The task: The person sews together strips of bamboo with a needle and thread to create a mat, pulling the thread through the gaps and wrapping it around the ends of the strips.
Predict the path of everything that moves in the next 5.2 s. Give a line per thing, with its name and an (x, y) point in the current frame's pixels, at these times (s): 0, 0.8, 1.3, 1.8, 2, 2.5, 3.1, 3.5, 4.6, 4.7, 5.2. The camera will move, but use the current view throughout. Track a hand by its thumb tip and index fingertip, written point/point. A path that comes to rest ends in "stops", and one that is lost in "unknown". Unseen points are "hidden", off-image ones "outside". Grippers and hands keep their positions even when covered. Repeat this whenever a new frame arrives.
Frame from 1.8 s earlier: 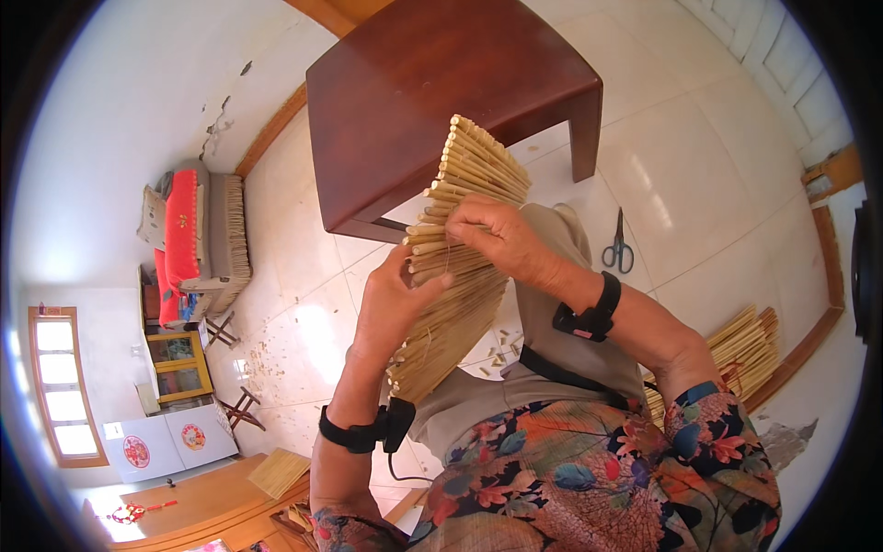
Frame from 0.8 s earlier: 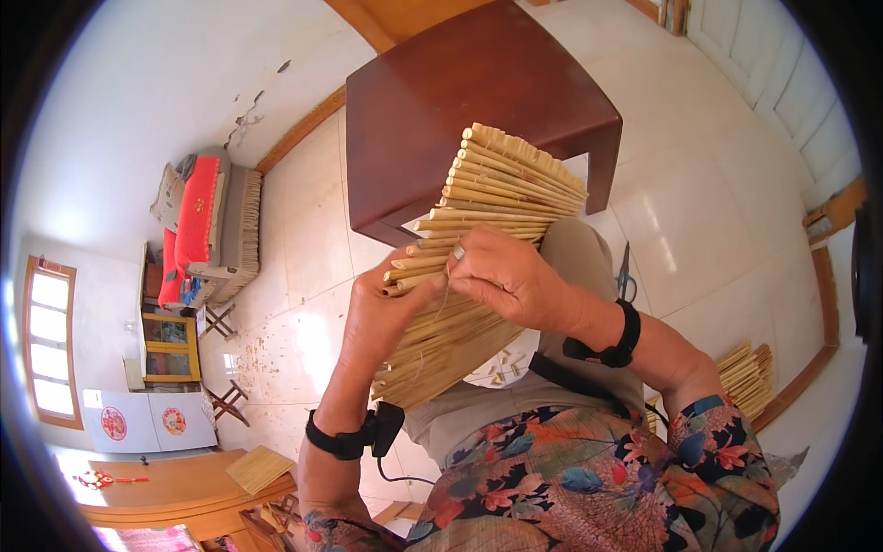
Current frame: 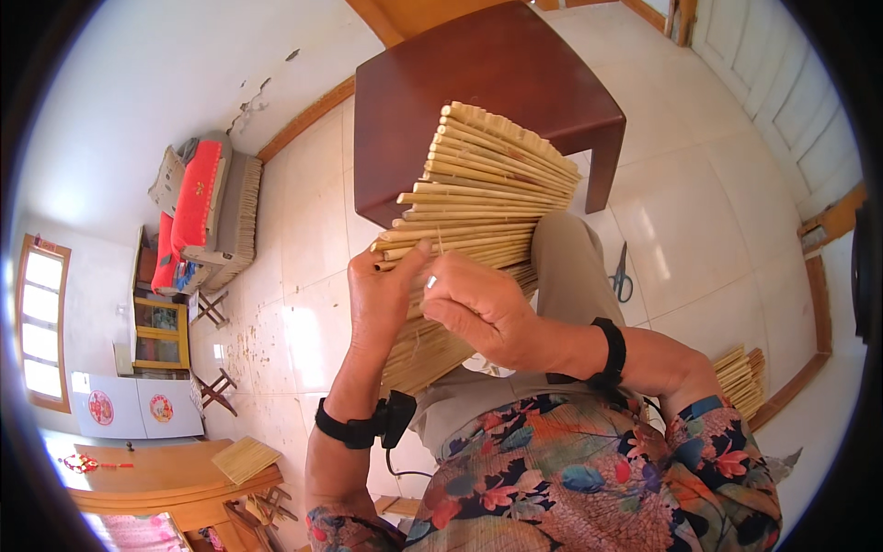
bamboo strip mat: (472, 237) (464, 245) (470, 246) (472, 249) (474, 245) (471, 231) (472, 228) (488, 231) (543, 280) (542, 281) (564, 278)
needle with pale thread: (436, 253) (548, 229) (579, 206) (575, 191) (469, 242) (427, 260) (429, 259) (456, 267) hidden hidden hidden
left hand: (427, 245)/(427, 253) (406, 252)/(404, 248) (413, 259)/(411, 247) (417, 264)/(413, 250) (424, 266)/(418, 251) (405, 271)/(400, 253) (408, 273)/(400, 256) (438, 291)/(427, 274) (537, 362)/(536, 322) (537, 361)/(535, 323) (550, 355)/(552, 322)
right hand: (427, 311)/(441, 312) (670, 237)/(667, 243) (687, 144)/(679, 137) (685, 110)/(666, 105) (498, 243)/(491, 241) (451, 262)/(437, 246) (460, 264)/(445, 250) (495, 272)/(475, 262) (601, 333)/(595, 327) (608, 334)/(601, 334) (621, 347)/(611, 319)

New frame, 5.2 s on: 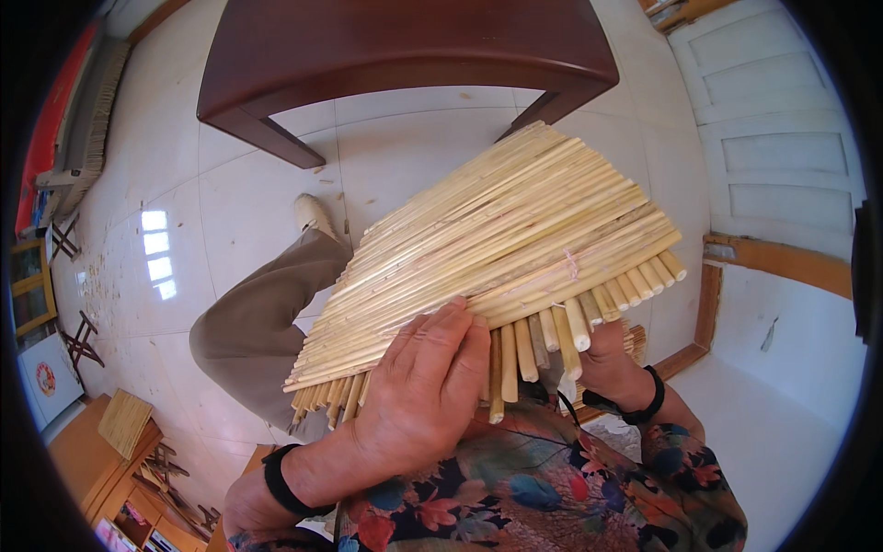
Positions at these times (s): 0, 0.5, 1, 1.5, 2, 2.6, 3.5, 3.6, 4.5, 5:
bamboo strip mat: (487, 248) (467, 243) (462, 246) stops
left hand: (469, 365)/(477, 324) (439, 347)/(447, 314) (443, 340)/(451, 303) (441, 339)/(448, 287) (443, 340)/(448, 292) (436, 344)/(451, 300) (443, 346)/(448, 300) stops
right hand: (537, 339)/(531, 304) (525, 333)/(513, 308) (544, 320)/(516, 310) (521, 305)/(521, 299) (517, 311)/(518, 309) (516, 310)/(503, 295) (524, 306)/(511, 294) (524, 308)/(511, 298) (516, 306)/(506, 294) (512, 300)/(504, 302)

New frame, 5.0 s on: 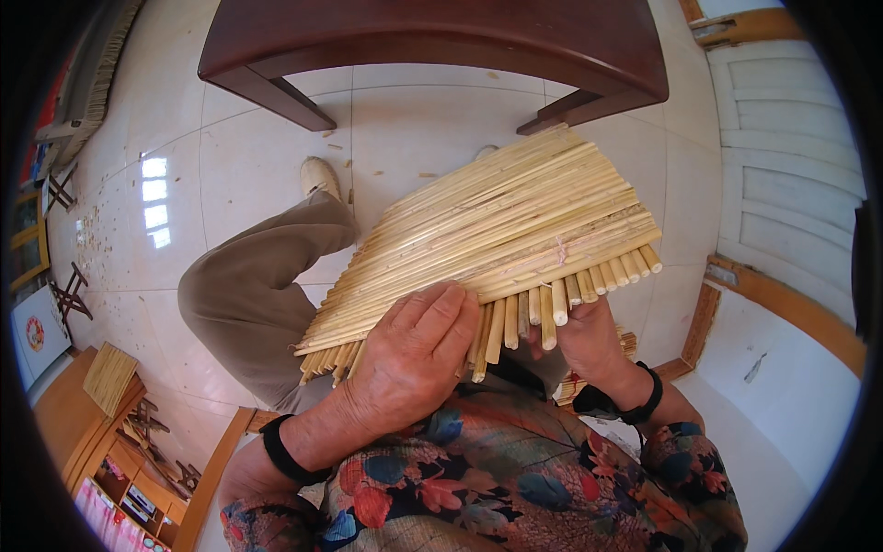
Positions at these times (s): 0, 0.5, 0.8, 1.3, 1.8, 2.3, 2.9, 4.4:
bamboo strip mat: (487, 235) (489, 240) (492, 255) (511, 299) (571, 284) (417, 122) (396, 141) (405, 144)
left hand: (457, 343)/(473, 297) (432, 341)/(445, 288) (420, 390)/(436, 338) (394, 493)/(397, 479) (369, 529)/(375, 545) (322, 287)/(328, 254) (350, 312)/(353, 293) (344, 331)/(361, 305)
right hand: (533, 299)/(525, 299) (573, 279)/(562, 254) (583, 285)/(585, 252) (573, 281)/(571, 236) (586, 274)/(581, 209) (490, 242)/(473, 184) (509, 290)/(500, 257) unknown

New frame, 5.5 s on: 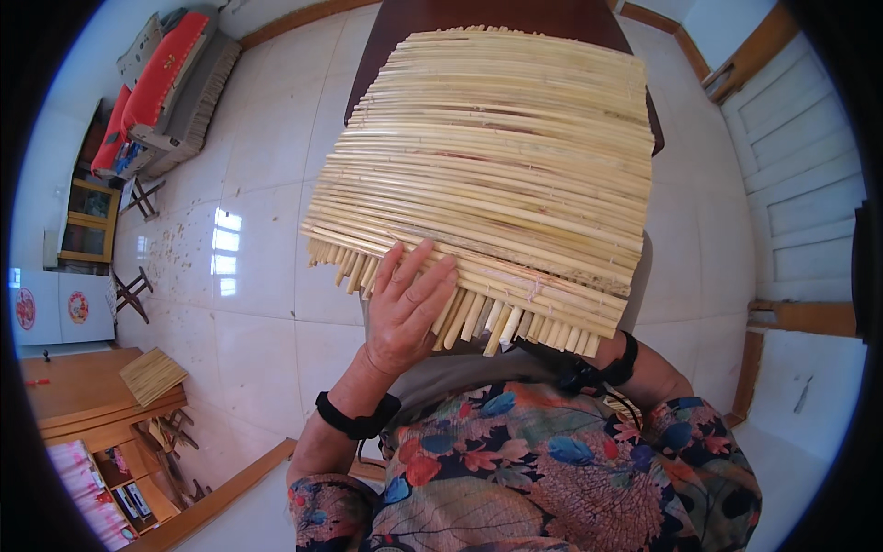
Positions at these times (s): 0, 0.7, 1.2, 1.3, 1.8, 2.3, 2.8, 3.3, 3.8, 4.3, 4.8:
bamboo strip mat: (488, 168) (470, 156) (471, 155) (470, 155) (461, 168) (474, 141) (472, 152) (476, 145) stops
needle with pale thread: hidden hidden (471, 261) (471, 260) (434, 257) (480, 240) (472, 82) (482, 224) (472, 226) (465, 228) (473, 229)
left hand: (435, 299)/(452, 276) (432, 283)/(446, 253) (442, 288)/(456, 256) (443, 287)/(457, 255) (432, 282)/(453, 253) (432, 265)/(452, 233) (436, 264)/(456, 236) (263, 213)/(273, 191) (351, 257)/(368, 255) (305, 227)/(322, 214) (261, 170)/(276, 153)

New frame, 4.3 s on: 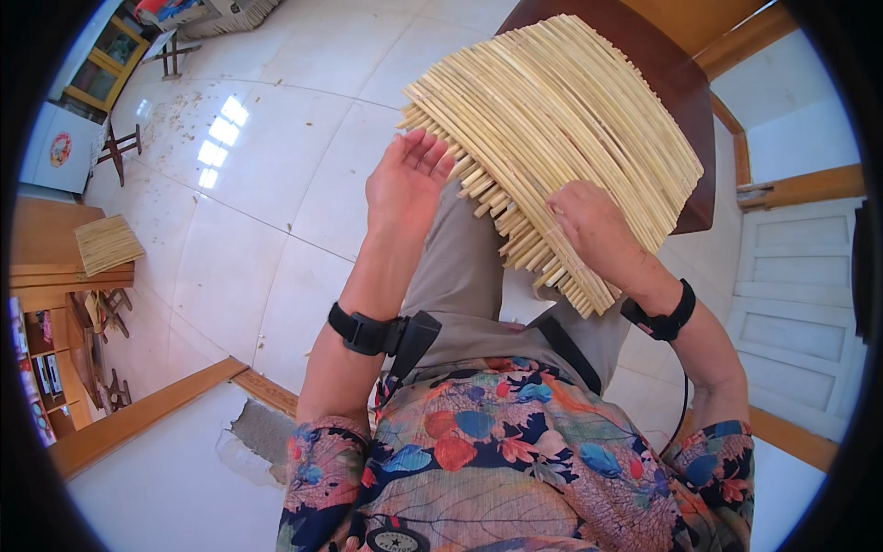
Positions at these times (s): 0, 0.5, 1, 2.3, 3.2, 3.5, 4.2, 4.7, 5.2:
needle with pale thread: (550, 210) (557, 214) (557, 214) (557, 214) (563, 222) (555, 214) (589, 237) (606, 221) (572, 228)
left hand: (393, 137)/(417, 134) (397, 57)/(420, 51) (540, 135)/(546, 125) (493, 128)/(505, 139) (489, 212)/(494, 219) (487, 205)/(492, 217) (512, 202)/(509, 200) (507, 195)/(518, 198) (507, 194)/(518, 197)
right hand: (552, 224)/(552, 212) (441, 303)/(420, 262) (430, 292)/(411, 276) (444, 316)/(427, 276) (582, 229)/(580, 230) (562, 231)/(566, 229) (640, 256)/(636, 264) (647, 209)/(644, 215) (569, 255)/(569, 251)

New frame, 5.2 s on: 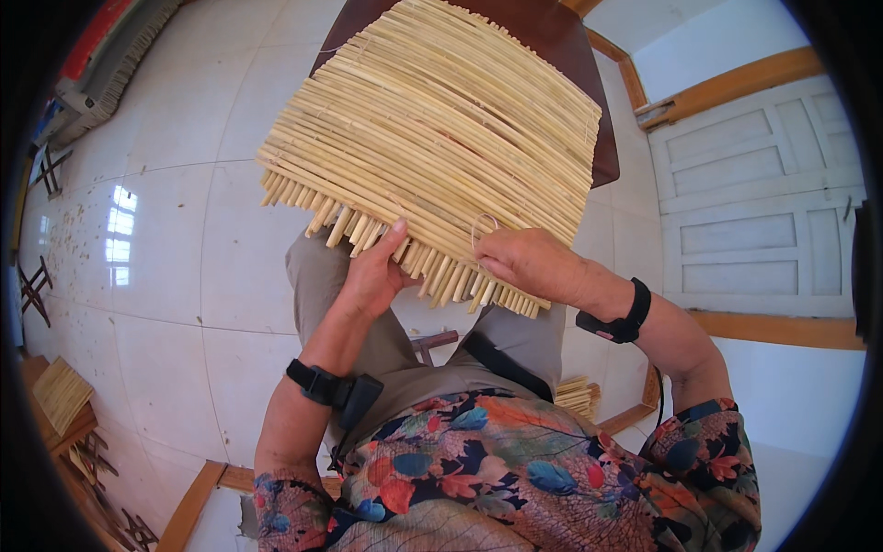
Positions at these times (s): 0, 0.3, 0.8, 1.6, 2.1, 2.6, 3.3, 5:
bamboo strip mat: (441, 138) (439, 140) (435, 164) (599, 125) (546, 121) (447, 194) (445, 188) (443, 195)
needle with pale thread: (481, 232) (480, 240) (509, 267) (745, 302) (659, 350) (461, 323) (463, 310) (462, 313)
left hand: (401, 220)/(414, 215) (394, 221)/(412, 214) (383, 232)/(455, 235) (656, 261)/(680, 163) (549, 312)/(574, 234) (407, 279)/(422, 277) (430, 298)/(434, 288) (431, 310)/(435, 303)
right hand: (486, 263)/(485, 257) (506, 250)/(507, 246) (559, 290)/(557, 287) (770, 299)/(753, 295) (703, 310)/(679, 305) (481, 293)/(478, 289) (467, 282)/(465, 273) (473, 298)/(457, 288)

